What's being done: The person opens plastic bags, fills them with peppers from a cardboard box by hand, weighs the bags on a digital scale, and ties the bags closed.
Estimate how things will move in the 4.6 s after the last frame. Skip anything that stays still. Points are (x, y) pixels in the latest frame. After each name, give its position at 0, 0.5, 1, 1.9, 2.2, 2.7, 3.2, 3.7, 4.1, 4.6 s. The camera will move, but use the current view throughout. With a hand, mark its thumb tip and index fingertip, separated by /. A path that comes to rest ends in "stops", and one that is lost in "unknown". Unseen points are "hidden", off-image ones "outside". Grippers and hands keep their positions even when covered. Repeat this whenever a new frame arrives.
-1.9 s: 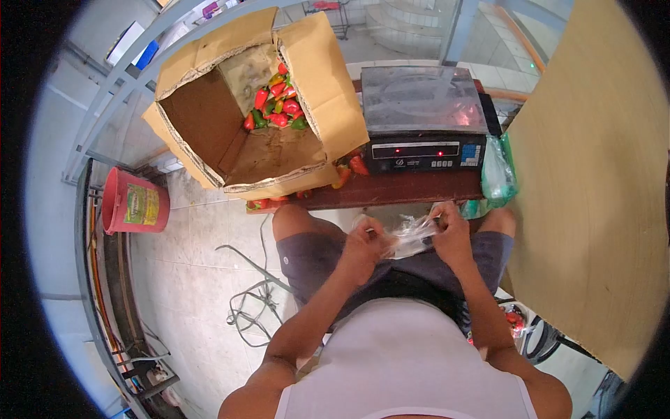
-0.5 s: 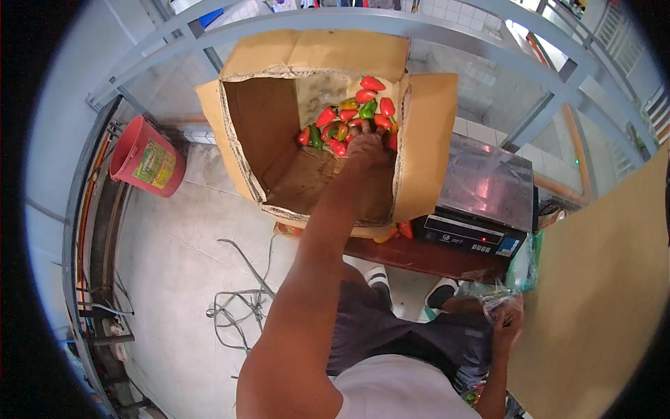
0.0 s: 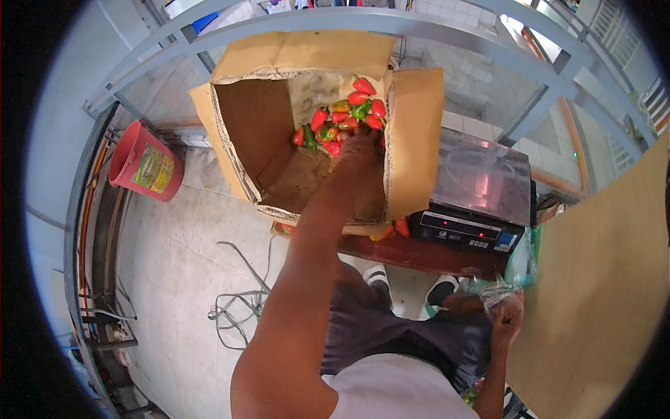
clear plastic bag: (494, 295) (496, 291) (497, 290) (492, 293) (462, 277) (446, 272) (436, 277) (452, 292) (452, 276) (443, 275)
handful of red and green peppers: (362, 136) (361, 159) (345, 183) (328, 180) (324, 192) (425, 292) (438, 284) (445, 299) hidden hidden
handful of red peppers: hidden hidden hidden hidden hidden (350, 171) (350, 171) (353, 155) (344, 164) (427, 291)
left hand: (377, 154)/(373, 133) (372, 152)/(368, 144) (359, 170)/(357, 158) (344, 170)/(339, 152) (336, 176)/(333, 165) (434, 265)/(440, 263) (380, 252)/(398, 242) (361, 148)/(357, 137) (357, 167)/(351, 155) (441, 268)/(449, 269)
right hand: (504, 308)/(514, 297) (506, 304)/(511, 303) (506, 308)/(514, 300) (498, 309)/(510, 295) (472, 299)/(486, 275) (436, 303)/(452, 273) (447, 296)/(458, 267) (456, 310)/(472, 269) (454, 296)/(473, 257) (449, 305)/(466, 266)

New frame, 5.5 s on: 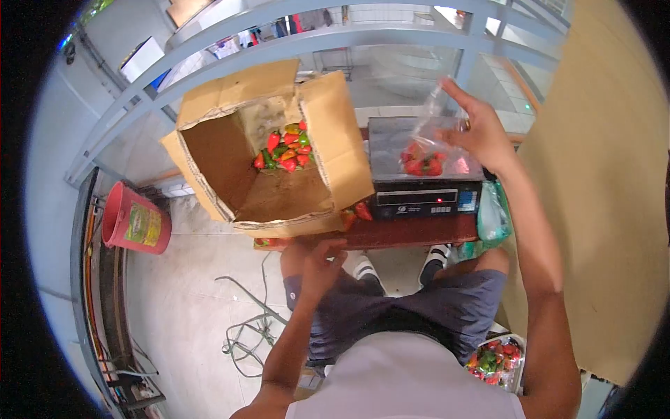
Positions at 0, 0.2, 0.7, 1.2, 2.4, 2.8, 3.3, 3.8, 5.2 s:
large red pepper: hidden hidden hidden (275, 181) (315, 201) (341, 213) (380, 229) stops
small orange-green pepper: hidden hidden hidden (265, 167) (302, 188) (322, 203) hidden hidden hidden
left hand: (342, 252)/(341, 242) (319, 234)/(321, 224) (296, 158)/(289, 151) (266, 174)/(269, 163) (292, 200)/(310, 177) (337, 227)/(336, 194) (380, 234)/(390, 224) (374, 218)/(370, 213) (307, 155)/(302, 154)
right hand: (438, 135)/(445, 85) (437, 162)/(445, 126) (489, 273)/(493, 260) (481, 266)/(485, 252) (481, 267)/(486, 255) (482, 269)/(487, 256) (483, 269)/(488, 257) (483, 267)/(488, 255) (472, 275)/(473, 265)

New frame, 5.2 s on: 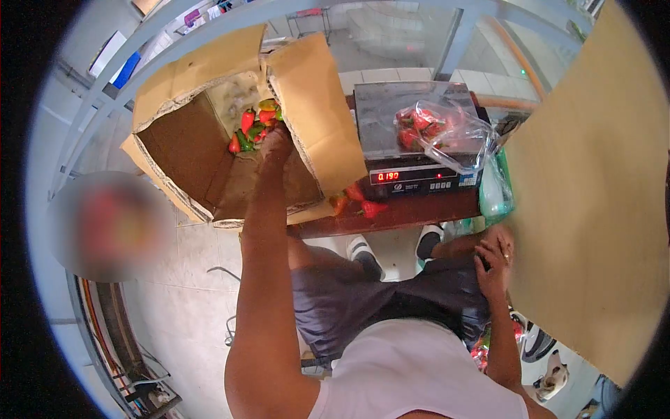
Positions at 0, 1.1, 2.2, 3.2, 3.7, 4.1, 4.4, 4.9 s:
clear plastic bag: (438, 131) (448, 136) (432, 142) (446, 136) (455, 265) (423, 302) (427, 314) (463, 221)
handful of red peppers: (417, 130) (417, 130) hidden (431, 146) (443, 280) (426, 330) (427, 315) (453, 218)
left hand: (286, 133)/(281, 132) (429, 186)/(448, 175) (437, 153)/(431, 132) (421, 127)/(417, 101) (543, 229)/(530, 215) (437, 212)/(430, 208) (407, 293)/(404, 283) (502, 326)/(495, 332)
right hand: (478, 259)/(479, 249) (476, 162)/(481, 136) (456, 170)/(451, 136) (511, 140)/(511, 136) (431, 281)/(430, 237) (413, 316)/(408, 323) (426, 300)/(418, 303) (487, 270)/(510, 265)

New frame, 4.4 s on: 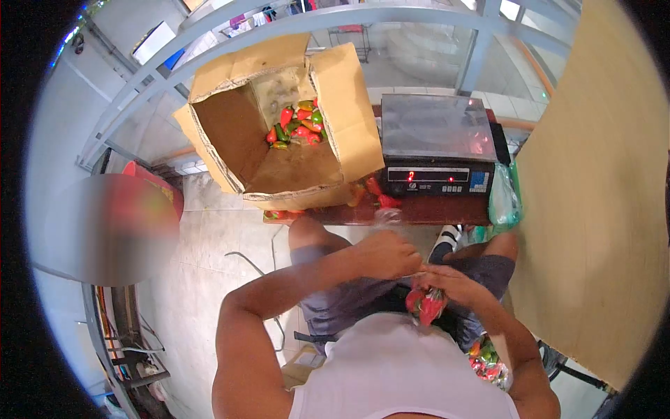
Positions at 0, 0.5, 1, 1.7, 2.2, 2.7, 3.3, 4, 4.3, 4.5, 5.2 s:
clear plastic bag: (424, 301) (451, 189) (456, 191) (431, 271) (413, 192) (413, 233) (413, 206) (427, 240) (449, 241) (497, 301) (491, 380)
handful of red peppers: (425, 304) (452, 192) (455, 192) (431, 277) (413, 192) (414, 233) (413, 206) (441, 229) (454, 239) (503, 302) hidden
left hand: (407, 272)/(404, 262) (486, 290)/(481, 302) (429, 284)/(433, 299) (396, 245)/(396, 243) (427, 239)/(427, 237) (407, 223)/(407, 239) (430, 230)/(431, 212) (429, 243)/(423, 222) (447, 263)/(445, 225) (457, 297)/(471, 257) (413, 257)/(418, 242)
right hand: (423, 280)/(416, 284) (465, 219)/(479, 206) (464, 210)/(468, 199) (429, 251)/(431, 245) (441, 207)/(450, 205) (424, 235)/(419, 219) (433, 219)/(430, 215) (438, 252)/(437, 243) (497, 251)/(488, 226) (521, 306)/(499, 288) (501, 393)/(512, 390)

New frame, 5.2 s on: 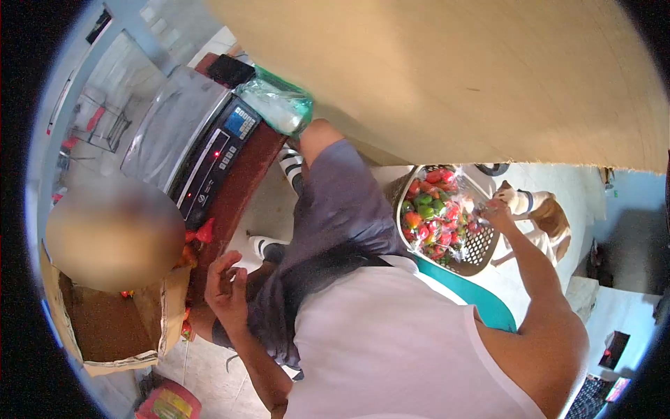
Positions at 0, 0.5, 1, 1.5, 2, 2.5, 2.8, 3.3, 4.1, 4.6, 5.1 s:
clear plastic bag: hidden hidden hidden (283, 107) (271, 111) (239, 207) (224, 268) (230, 254) (200, 267) (177, 264) (182, 268)
left hand: (243, 270)/(231, 256) (118, 305)/(113, 303) (116, 276)/(108, 273) (159, 332)/(154, 329) (164, 314)/(158, 310) (200, 264)/(167, 253) (182, 269)/(192, 268) (216, 277)/(215, 266) (220, 287)/(220, 289) (232, 291)/(235, 290) (239, 288)/(242, 292)
right hand: (482, 217)/(487, 204) (358, 209)/(348, 201) (304, 131)/(297, 126) (280, 112)/(284, 107) (271, 102)/(281, 98) (187, 188)/(202, 190) (244, 232)/(241, 227) (221, 190)/(222, 197) (201, 253)/(194, 250) (197, 259)/(189, 254) (194, 272)/(182, 266)

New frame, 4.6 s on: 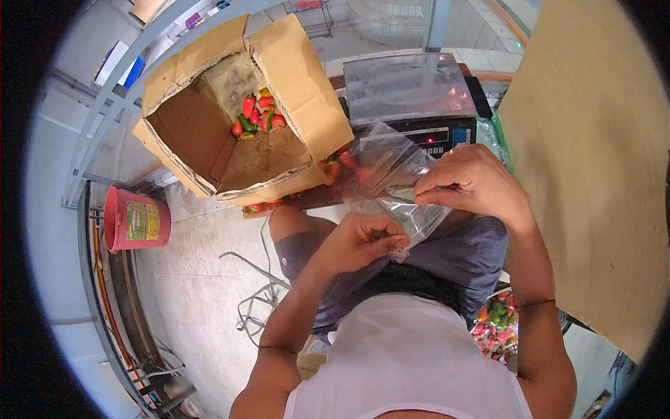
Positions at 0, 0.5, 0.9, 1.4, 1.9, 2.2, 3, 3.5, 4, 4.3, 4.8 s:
clear plastic bag: (393, 183) (394, 190) (392, 196) (396, 199) (390, 210) (389, 214) (399, 219) (405, 218) (407, 210) (409, 217) (471, 204)
left hand: (404, 242)/(402, 243) (407, 245)/(403, 249) (403, 236)/(393, 233) (400, 238)/(395, 232) (379, 225)/(373, 224) (383, 224)/(375, 225) (374, 213)/(373, 205) (373, 213)/(371, 208) (404, 235)/(388, 237) (396, 237)/(384, 234) (275, 117)/(263, 97)
right hand: (426, 202)/(427, 193) (416, 205)/(419, 195) (424, 205)/(431, 195) (411, 234)/(412, 229) (432, 214)/(429, 202) (420, 220)/(421, 213) (431, 224)/(420, 205) (428, 212)/(423, 194) (428, 213)/(425, 202) (434, 222)/(431, 209) (488, 213)/(491, 199)

